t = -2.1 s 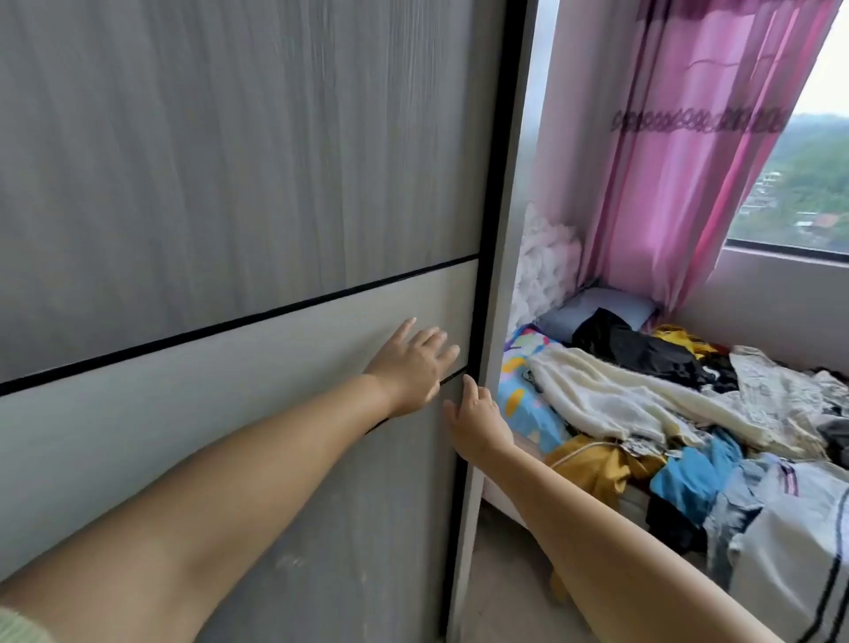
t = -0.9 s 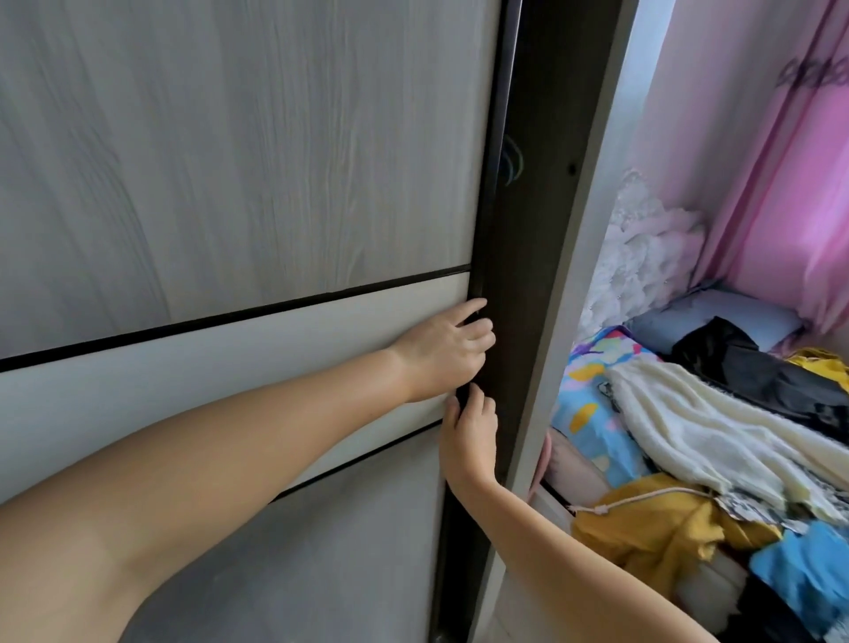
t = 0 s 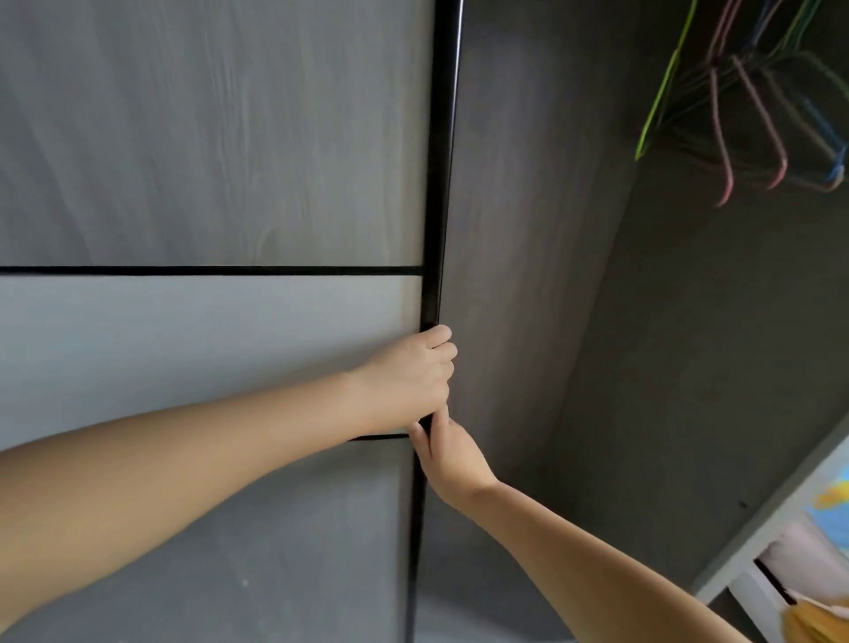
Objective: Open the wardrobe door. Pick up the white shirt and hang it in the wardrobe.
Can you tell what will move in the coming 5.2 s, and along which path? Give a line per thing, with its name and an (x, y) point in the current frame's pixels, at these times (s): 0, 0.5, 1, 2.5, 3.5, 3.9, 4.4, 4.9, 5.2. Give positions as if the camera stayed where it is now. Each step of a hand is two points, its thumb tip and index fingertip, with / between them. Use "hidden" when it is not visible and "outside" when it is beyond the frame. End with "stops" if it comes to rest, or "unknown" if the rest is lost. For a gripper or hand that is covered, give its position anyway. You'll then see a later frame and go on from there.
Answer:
grey sliding wardrobe door: (212, 331) (3, 364) outside hidden hidden hidden hidden hidden hidden
left hand: (399, 399)/(389, 392) (280, 404)/(274, 389) (224, 398)/(232, 380) unknown
right hand: (410, 416)/(421, 408) (276, 425)/(302, 386) (244, 441)/(250, 387) unknown

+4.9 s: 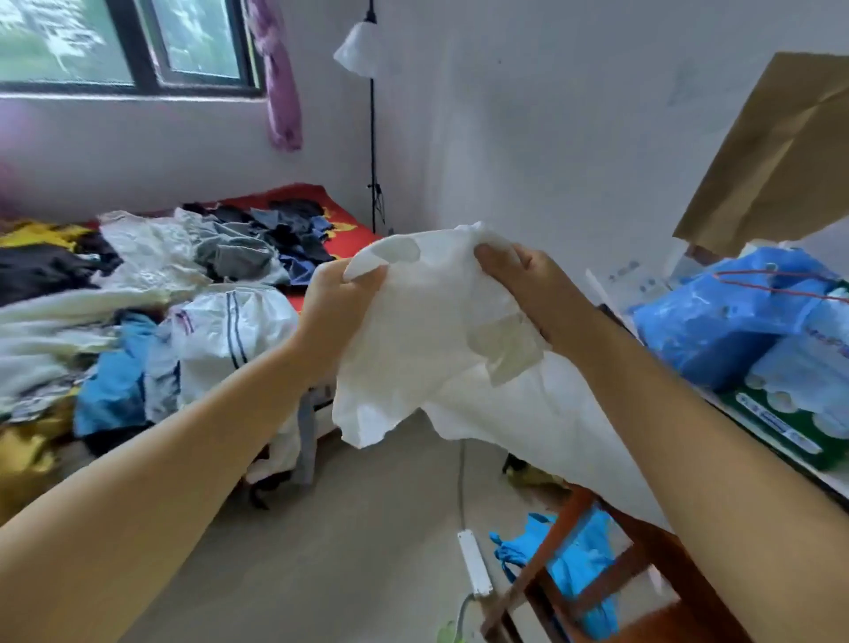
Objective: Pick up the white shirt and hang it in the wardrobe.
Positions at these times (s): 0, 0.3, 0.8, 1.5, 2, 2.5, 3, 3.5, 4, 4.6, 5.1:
white shirt: (471, 358) (276, 381) (22, 440) outside outside outside outside outside outside hidden hidden
left hand: (378, 264)/(389, 284) (157, 281)/(150, 278) outside outside outside outside outside outside unknown
right hand: (474, 245)/(466, 266) (228, 307)/(240, 298) outside outside outside outside outside outside outside unknown

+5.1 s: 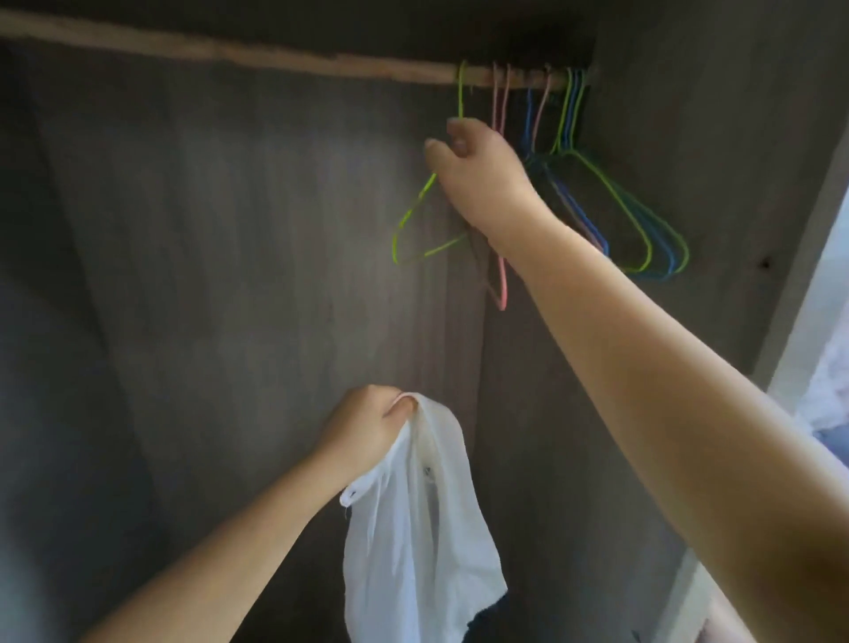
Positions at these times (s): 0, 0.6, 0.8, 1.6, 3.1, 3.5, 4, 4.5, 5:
white shirt: (418, 530) (344, 503) (364, 503) (335, 611) outside outside outside outside (419, 625)
lime green hanger: (444, 192) (434, 187) (457, 153) (478, 508) (488, 580) (417, 531) (372, 535) (386, 494) (365, 475)
left hand: (406, 397)/(382, 417) (349, 369)/(331, 390) (363, 379)/(346, 403) (295, 432)/(279, 457) (394, 502)/(406, 502) (317, 517)/(322, 532) (280, 535)/(278, 554) (286, 512)/(266, 533) (294, 481)/(254, 460)
right hand: (431, 145)/(446, 140) (428, 183)/(422, 183) (447, 145)/(438, 138) (450, 461)/(430, 476) (413, 578)/(447, 605) (498, 543)/(492, 553) (513, 497)/(513, 510) (501, 493)/(483, 479) (471, 487)/(517, 510)

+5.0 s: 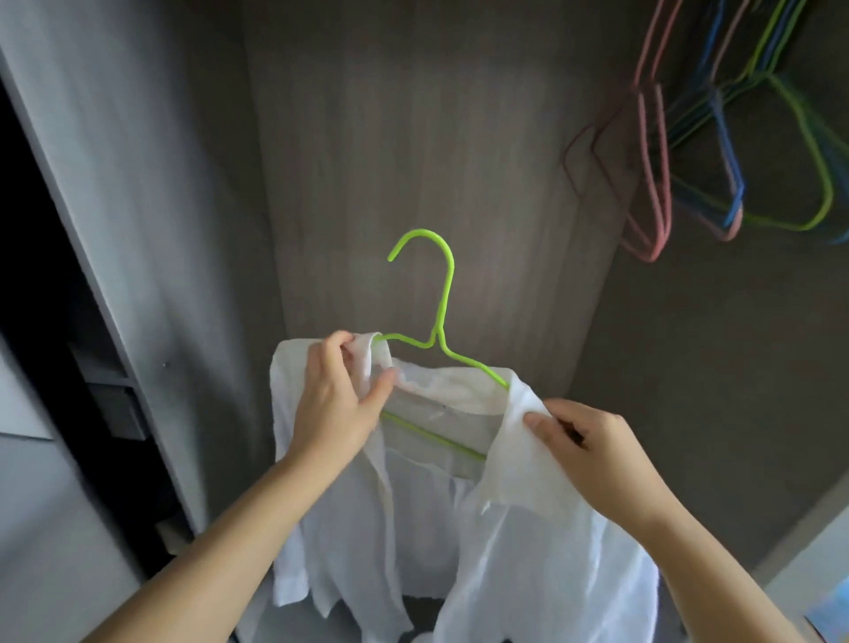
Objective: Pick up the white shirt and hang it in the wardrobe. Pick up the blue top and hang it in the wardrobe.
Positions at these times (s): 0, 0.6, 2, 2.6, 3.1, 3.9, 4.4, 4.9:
white shirt: (458, 510) (390, 487) (195, 181) (196, 207) hidden hidden hidden hidden
lime green hanger: (435, 369) (346, 352) (133, 8) (155, 20) hidden hidden hidden hidden
left hand: (382, 367)/(356, 343) (346, 300)/(352, 326) (212, 84)/(217, 60) (294, 124)/(297, 86) (657, 457)/(695, 446) unknown
right hand: (531, 415)/(570, 447) (432, 410)/(425, 425) (186, 88)/(186, 119) (334, 193)/(335, 169) (714, 506)/(699, 474) unknown

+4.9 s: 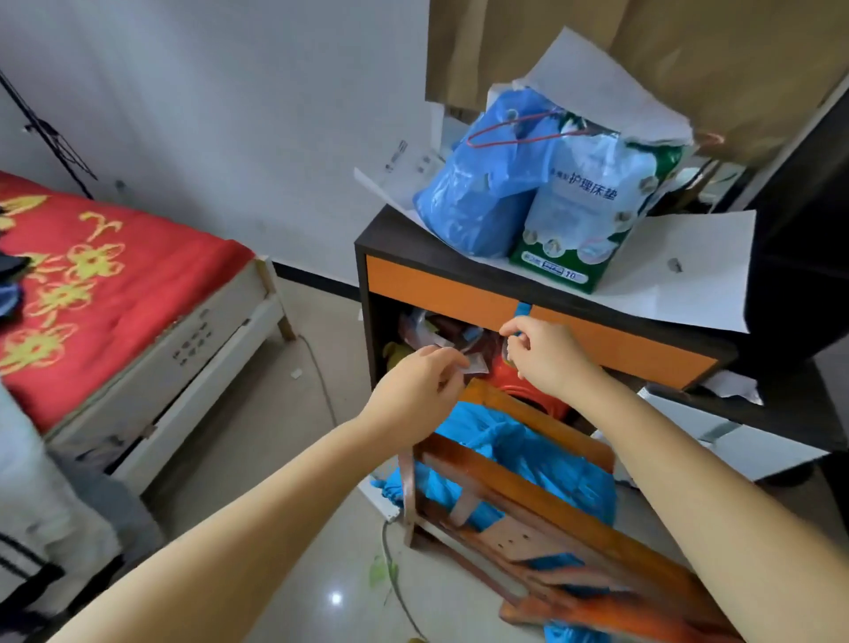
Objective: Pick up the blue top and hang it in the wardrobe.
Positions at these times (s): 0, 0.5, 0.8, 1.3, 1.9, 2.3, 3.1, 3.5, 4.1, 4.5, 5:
blue top: (524, 477) (524, 477) (504, 481) (496, 454) (304, 358) outside hidden hidden hidden hidden hidden
left hand: (458, 367)/(468, 359) (450, 431)/(455, 432) (451, 467)/(457, 450) (441, 429)/(427, 432) (209, 339)/(200, 371) outside unknown
right hand: (513, 333)/(498, 330) (494, 431)/(489, 414) (497, 453)/(486, 437) (498, 389)/(493, 390) (289, 215)/(271, 216) outside outside unknown

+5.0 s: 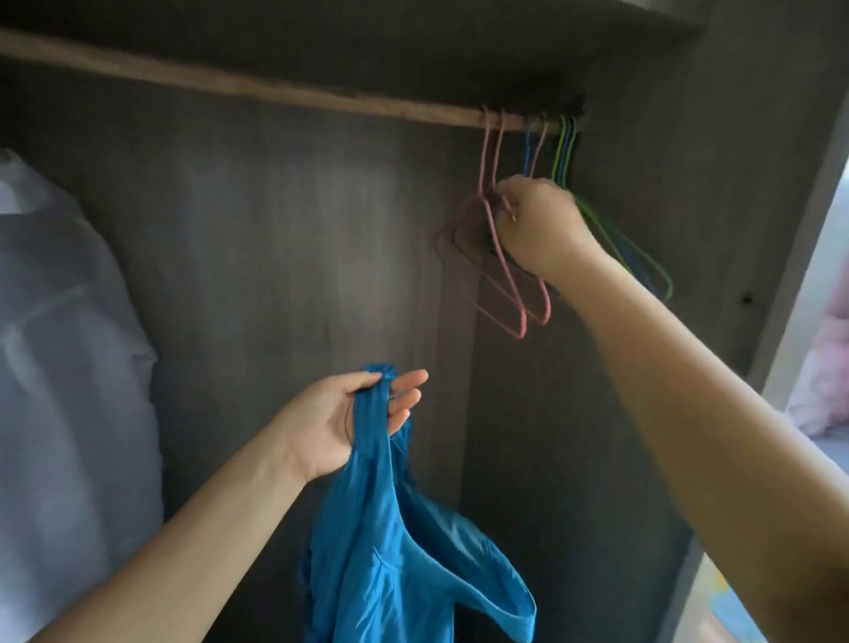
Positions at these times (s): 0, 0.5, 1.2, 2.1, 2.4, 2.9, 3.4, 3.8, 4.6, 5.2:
blue top: (398, 544) (398, 504) (324, 627) outside outside outside (335, 641) (316, 622) (119, 375) (106, 429)
pink hanger: (486, 252) (480, 214) (459, 417) (417, 606) (435, 613) (420, 548) (383, 476) (358, 436) (111, 159) (92, 203)
left hand: (384, 379)/(414, 380) (372, 349)/(401, 347) (318, 446)/(343, 445) (212, 501)/(233, 495) (279, 509)/(292, 526) (325, 545)/(324, 564) (275, 469)/(285, 481) (262, 420)/(271, 427) (165, 286)/(154, 248) (167, 365)/(147, 327)
right hand: (503, 213)/(493, 195) (484, 238)/(483, 230) (516, 398)/(467, 416) (417, 548)/(398, 604) (417, 558)/(407, 611) (404, 506)/(389, 511) (476, 524)/(464, 520) (468, 492)/(487, 518) (196, 208)/(189, 214) (176, 260)/(155, 257)

